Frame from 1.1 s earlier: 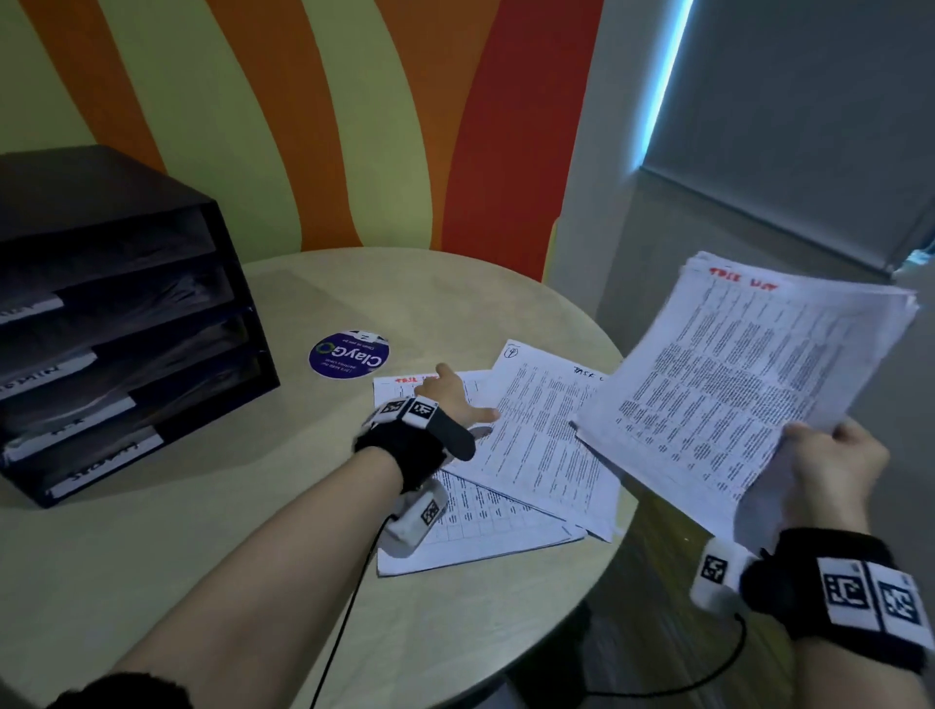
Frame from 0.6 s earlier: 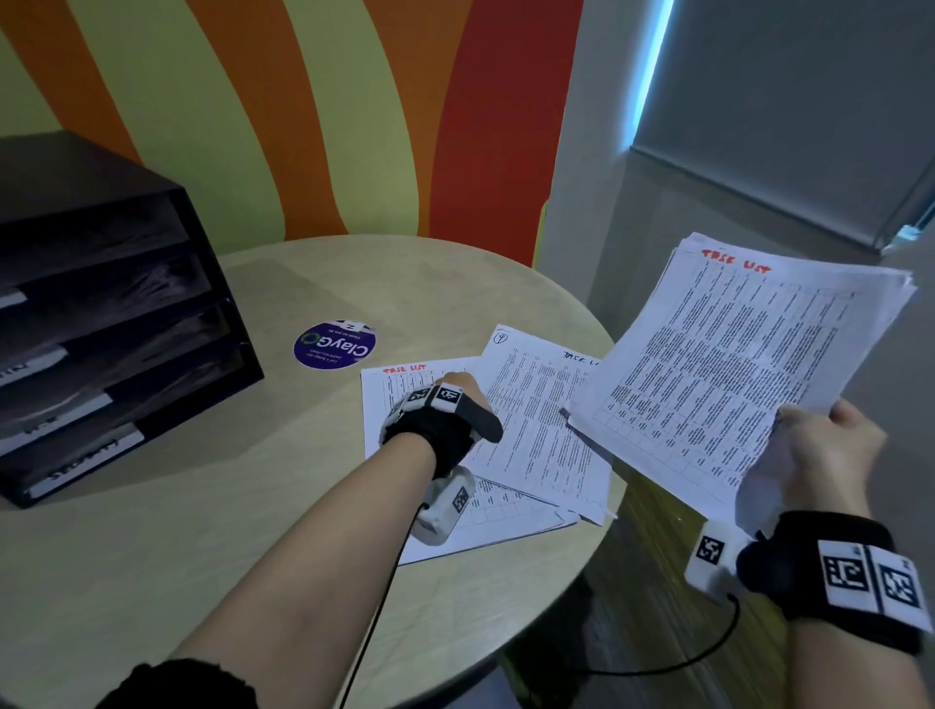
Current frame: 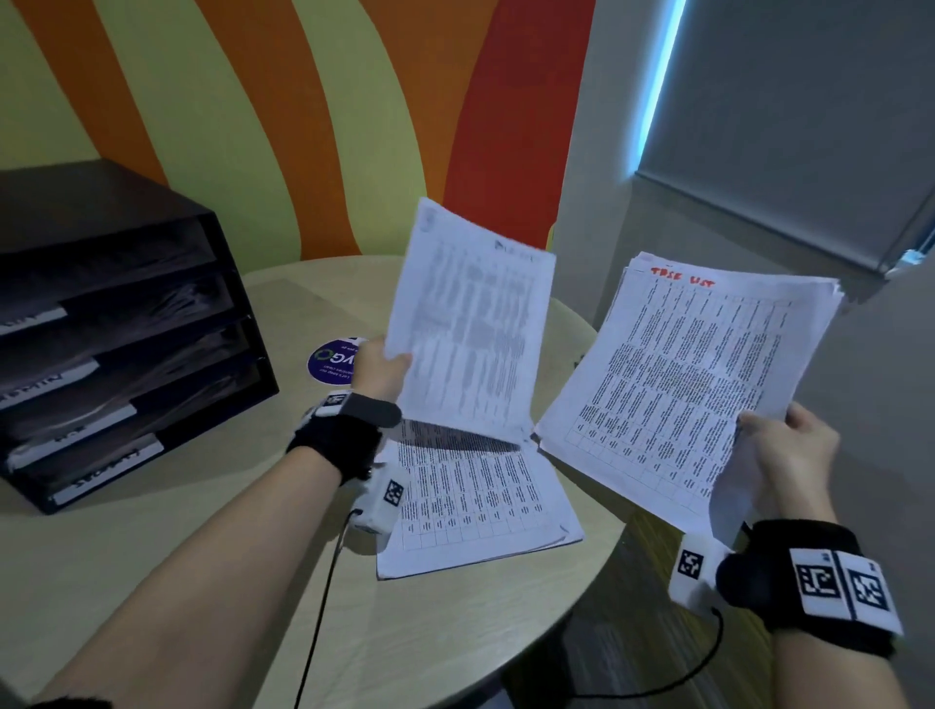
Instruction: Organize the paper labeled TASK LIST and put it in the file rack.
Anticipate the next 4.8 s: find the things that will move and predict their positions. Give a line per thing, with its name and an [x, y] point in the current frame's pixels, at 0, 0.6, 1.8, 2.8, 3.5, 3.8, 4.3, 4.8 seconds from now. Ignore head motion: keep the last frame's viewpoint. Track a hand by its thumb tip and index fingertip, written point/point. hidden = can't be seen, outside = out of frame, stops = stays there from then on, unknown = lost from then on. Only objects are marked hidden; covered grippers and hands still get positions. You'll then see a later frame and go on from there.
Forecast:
thick stack of task list papers: [690, 383] [650, 361] [614, 368] [605, 384] [489, 400] [454, 397] [418, 362] [368, 346]
task list paper with black heading: [470, 322] [583, 333] hidden hidden hidden hidden hidden hidden
task list paper with red heading: [467, 490] [467, 490] [447, 471] [409, 419] [467, 392] hidden hidden hidden
left hand: [407, 359]/[415, 351] [477, 346]/[477, 339] [404, 443]/[345, 406] [355, 380]/[351, 364] [394, 339]/[401, 331] [381, 327]/[385, 317] [339, 273]/[336, 252] [336, 244]/[335, 237]
right hand: [746, 418]/[744, 396] [648, 359]/[638, 351] [667, 387]/[667, 383] [663, 399]/[659, 390] [558, 370]/[536, 371] [522, 384]/[521, 349] [487, 308]/[504, 283] [427, 275]/[422, 279]

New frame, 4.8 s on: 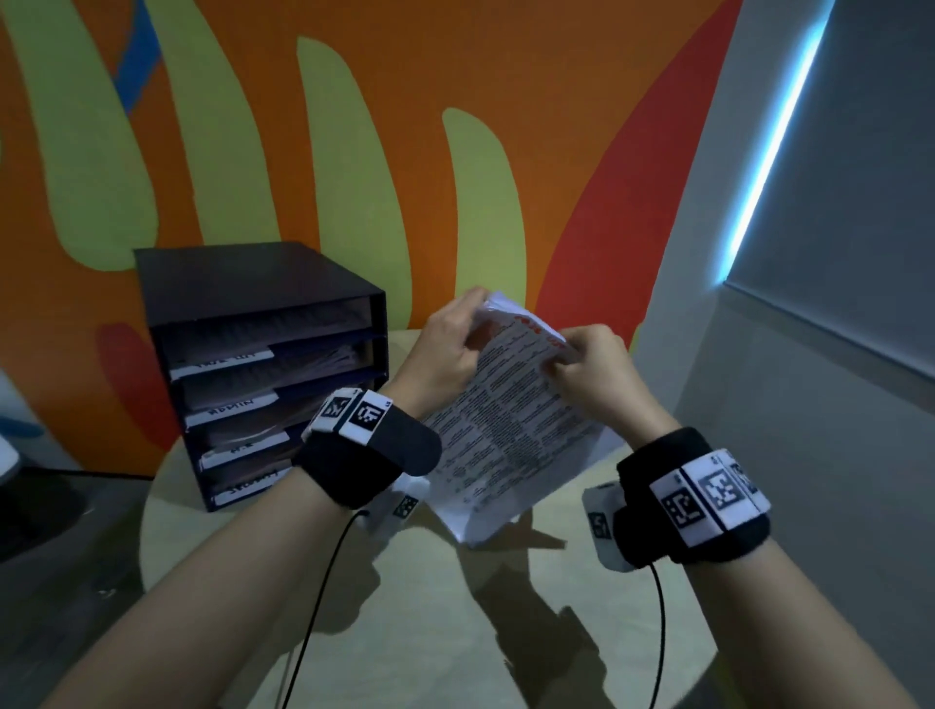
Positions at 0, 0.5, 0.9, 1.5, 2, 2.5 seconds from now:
thick stack of task list papers: [504, 417] [455, 406] [451, 431] [405, 420] [353, 368] [292, 350]
left hand: [494, 333]/[501, 329] [365, 383]/[364, 361] [368, 420]/[381, 407] [203, 286]/[202, 298] [153, 287]/[191, 309] [160, 311]/[191, 311]
right hand: [558, 365]/[553, 367] [540, 410]/[529, 392] [520, 462]/[512, 443] [483, 434]/[471, 415] [416, 400]/[415, 382] [316, 370]/[315, 354]

